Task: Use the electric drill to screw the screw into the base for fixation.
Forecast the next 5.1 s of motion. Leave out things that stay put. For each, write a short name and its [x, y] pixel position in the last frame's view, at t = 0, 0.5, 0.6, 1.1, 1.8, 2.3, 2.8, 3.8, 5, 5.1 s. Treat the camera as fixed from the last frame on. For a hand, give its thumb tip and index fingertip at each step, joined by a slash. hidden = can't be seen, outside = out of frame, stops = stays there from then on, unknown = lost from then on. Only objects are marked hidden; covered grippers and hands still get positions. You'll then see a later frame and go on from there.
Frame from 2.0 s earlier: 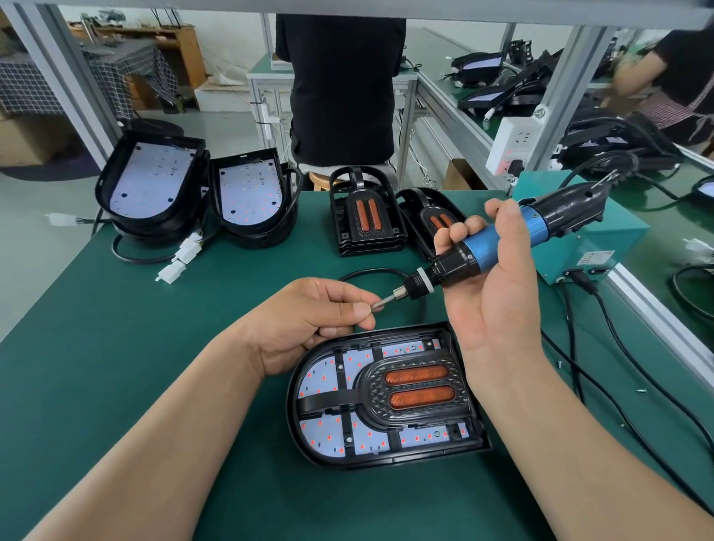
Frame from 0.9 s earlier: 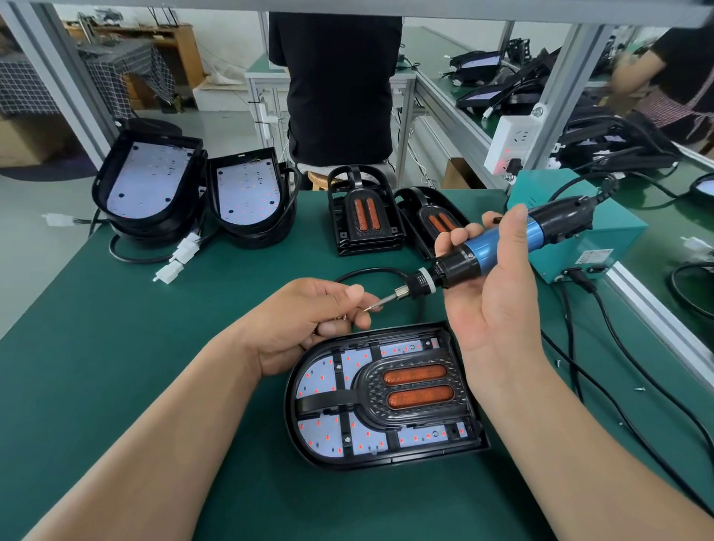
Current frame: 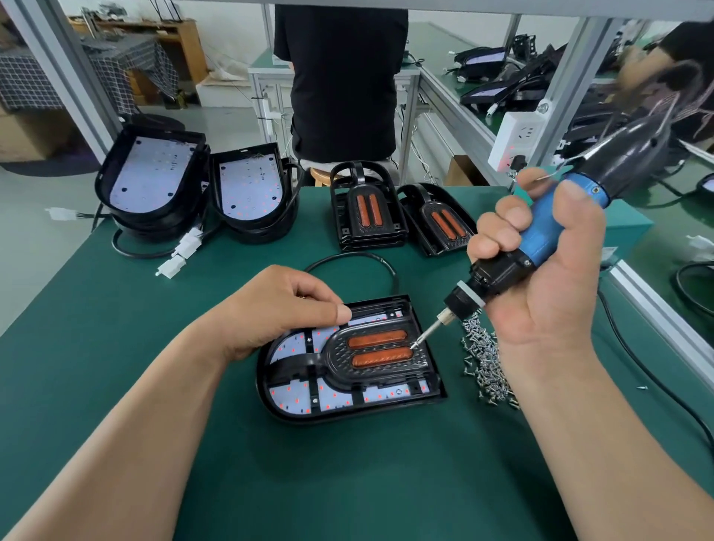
blue and black electric screwdriver: [552, 218] [532, 227] [527, 228] [509, 247] [512, 255] [529, 224] [587, 234] [530, 278] [538, 287] [538, 287]
small silver screw: [414, 346] [421, 377] [420, 377] [418, 390] [422, 393] hidden hidden hidden hidden hidden
left hand: [348, 317]/[341, 314] [351, 314]/[341, 315] [351, 315]/[341, 314] [356, 313]/[343, 316] [353, 315]/[339, 318] [353, 316]/[339, 317] [359, 313]/[339, 315] [350, 310]/[343, 311] [303, 289]/[300, 293] [305, 292]/[310, 288]
right hand: [545, 191]/[519, 186] [510, 210]/[472, 199] [505, 213]/[471, 201] [463, 253]/[431, 223] [466, 267]/[429, 235] [543, 186]/[487, 200] [594, 186]/[559, 217] [530, 287]/[542, 286] [399, 309]/[403, 295] [394, 321]/[391, 284]

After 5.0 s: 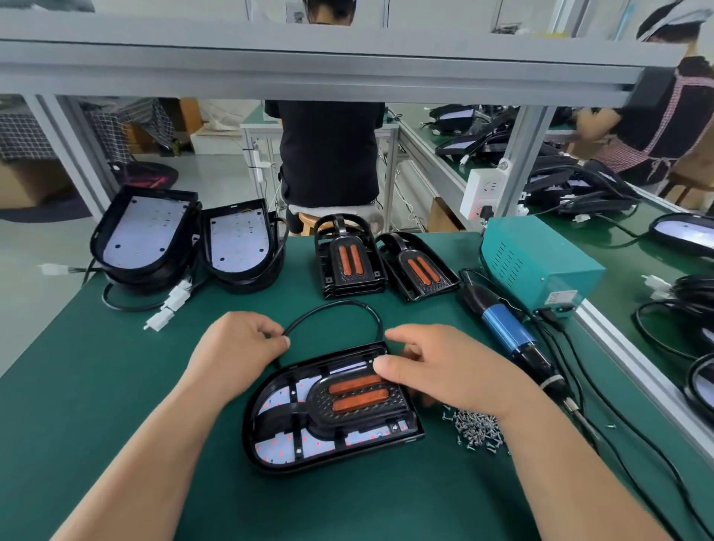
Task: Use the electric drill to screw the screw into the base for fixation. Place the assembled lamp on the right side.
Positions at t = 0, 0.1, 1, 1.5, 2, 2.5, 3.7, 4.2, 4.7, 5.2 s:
assembled black lamp with orange strips: [332, 408] [332, 410] [352, 413] [336, 331] [376, 304] [560, 237] outside outside outside hidden
handful of small silver screws: hidden hidden hidden hidden [291, 331] [294, 334] [293, 331] [292, 330] [260, 344] [244, 340]
left hand: [287, 339]/[284, 343] [289, 341]/[294, 338] [339, 360]/[312, 380] [309, 307]/[328, 321] [270, 277]/[318, 320] [287, 288]/[317, 326] [300, 300]/[313, 326] [301, 303]/[314, 323] [274, 321]/[276, 299] [255, 320]/[255, 304]
right hand: [377, 358]/[383, 343] [372, 370]/[371, 332] [402, 302]/[397, 294] [406, 284]/[334, 320] [395, 335]/[371, 295] [550, 272]/[532, 232] outside outside [631, 285]/[622, 274] [371, 274]/[366, 284]

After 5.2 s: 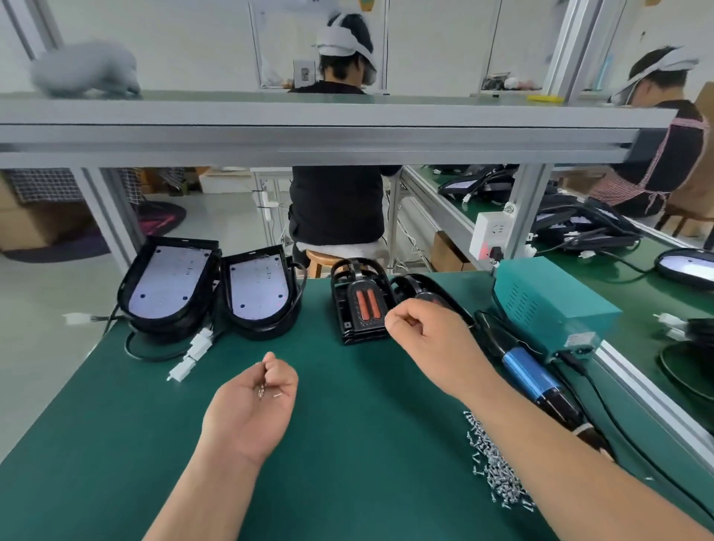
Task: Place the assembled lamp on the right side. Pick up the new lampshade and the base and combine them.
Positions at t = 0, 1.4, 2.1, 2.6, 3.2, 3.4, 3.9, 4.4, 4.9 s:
black lamp base with white LED board: [258, 287] [254, 271] [317, 341] [331, 390] [347, 424] [352, 426] [350, 428] [349, 426] [344, 434]
black lampshade frame with orange strips: [364, 298] [364, 298] [364, 298] [364, 298] [364, 298] [364, 298] [354, 298] [357, 301] [352, 411]
left hand: [278, 370]/[277, 352] [286, 361]/[285, 360] [265, 340]/[278, 357] [288, 371]/[291, 363] [309, 384]/[312, 378] [317, 383]/[318, 377] [309, 376]/[316, 379] [305, 361]/[317, 384] [279, 346]/[310, 387]
right hand: [391, 321]/[387, 332] [290, 253]/[297, 261] [351, 351]/[362, 359] [358, 408]/[368, 415] [394, 313]/[401, 322] [362, 304]/[382, 301] [353, 305]/[379, 290] [373, 328]/[374, 303] [399, 416]/[361, 370]

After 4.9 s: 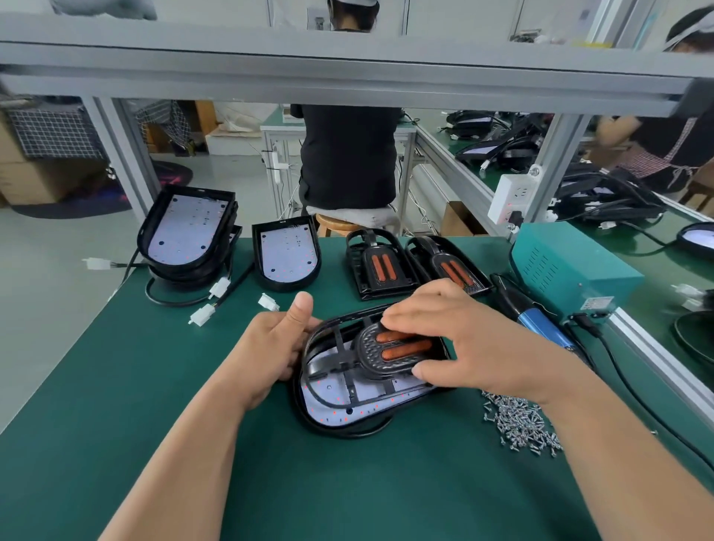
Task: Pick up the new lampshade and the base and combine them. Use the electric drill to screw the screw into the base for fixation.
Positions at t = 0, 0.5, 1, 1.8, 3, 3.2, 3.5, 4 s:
blue and black electric screwdriver: [546, 330] [546, 330] [546, 330] hidden [599, 270] [574, 266] [601, 245] [691, 134]
black lamp base with white LED board: [364, 379] [368, 380] [382, 407] [399, 420] [400, 428] stops
black lampshade frame with orange strips: [374, 357] [376, 374] [388, 400] [408, 423] stops
left hand: [304, 291]/[330, 335] [345, 341]/[344, 338] [353, 359]/[353, 360] [364, 363]/[363, 363] [342, 311]/[359, 323] [350, 325]/[367, 328] [346, 319]/[355, 323] [339, 317]/[354, 317]
right hand: [419, 364]/[383, 319] [408, 393]/[380, 346] [414, 394]/[399, 364] [478, 298]/[483, 304] [569, 250]/[563, 256] [537, 269]/[555, 267] [558, 250]/[572, 247] [642, 126]/[641, 133]

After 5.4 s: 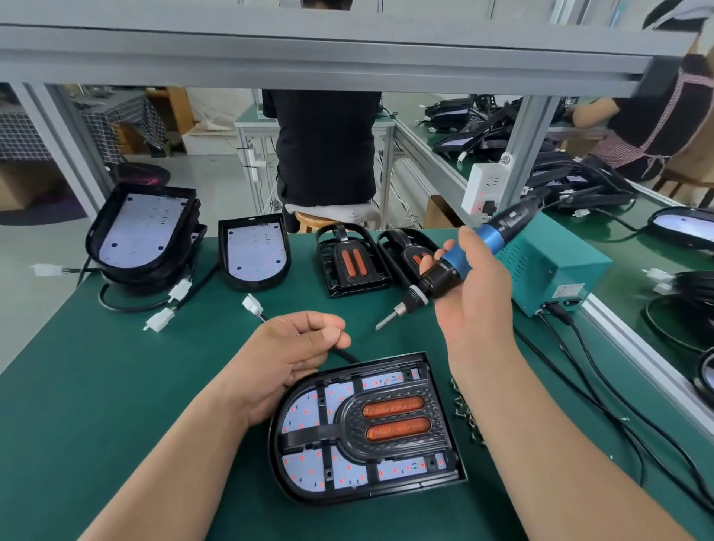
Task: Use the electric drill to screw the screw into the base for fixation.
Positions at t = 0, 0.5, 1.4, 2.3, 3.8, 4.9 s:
blue and black electric screwdriver: [471, 252] [465, 260] [461, 258] [460, 258] [464, 267] [508, 246]
small silver screw: hidden [353, 338] [352, 334] [351, 334] [350, 322] [408, 361]
left hand: [335, 337]/[340, 333] [349, 348]/[354, 339] [345, 343]/[350, 335] [342, 343]/[347, 333] [333, 321]/[346, 330] [363, 363]/[357, 368]
right hand: [455, 233]/[452, 241] [442, 232]/[446, 239] [439, 232]/[443, 238] [441, 231]/[443, 238] [450, 243]/[445, 251] [479, 233]/[479, 224]

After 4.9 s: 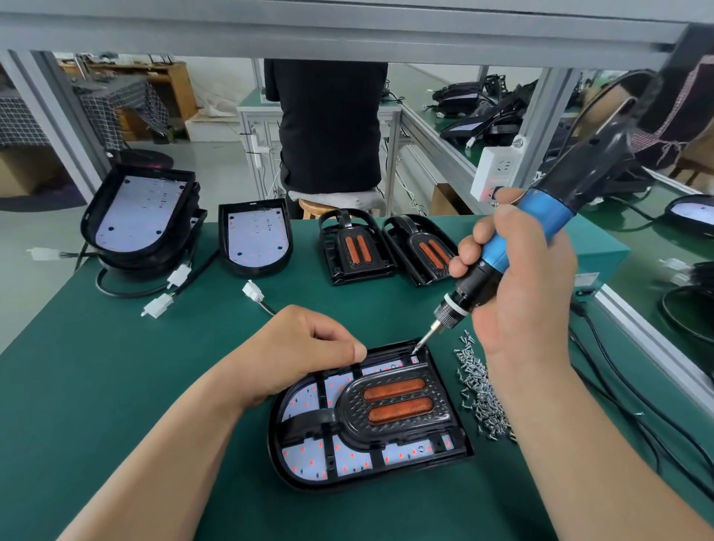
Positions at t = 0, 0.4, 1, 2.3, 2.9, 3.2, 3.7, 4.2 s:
blue and black electric screwdriver: [524, 229] [512, 234] [473, 244] [513, 238] [492, 248] stops
black lamp base with white LED board: [368, 415] [368, 415] [371, 414] [373, 423] [375, 429] stops
black lampshade frame with orange strips: [375, 409] [375, 409] [377, 406] [380, 417] [383, 423] stops
handful of small silver screws: hidden hidden hidden hidden [279, 323] [291, 323] [306, 328] hidden
left hand: [365, 353]/[359, 358] [365, 353]/[358, 359] [369, 364]/[361, 365] [381, 362]/[372, 366] [293, 303]/[306, 287] [314, 307]/[316, 300] [327, 304]/[347, 314] [341, 318]/[352, 325]
right hand: [493, 214]/[494, 205] [475, 219]/[479, 204] [429, 237]/[437, 209] [474, 222]/[472, 195] [465, 225]/[457, 214] [466, 226]/[457, 219] [461, 229]/[452, 218] [468, 225]/[456, 218]

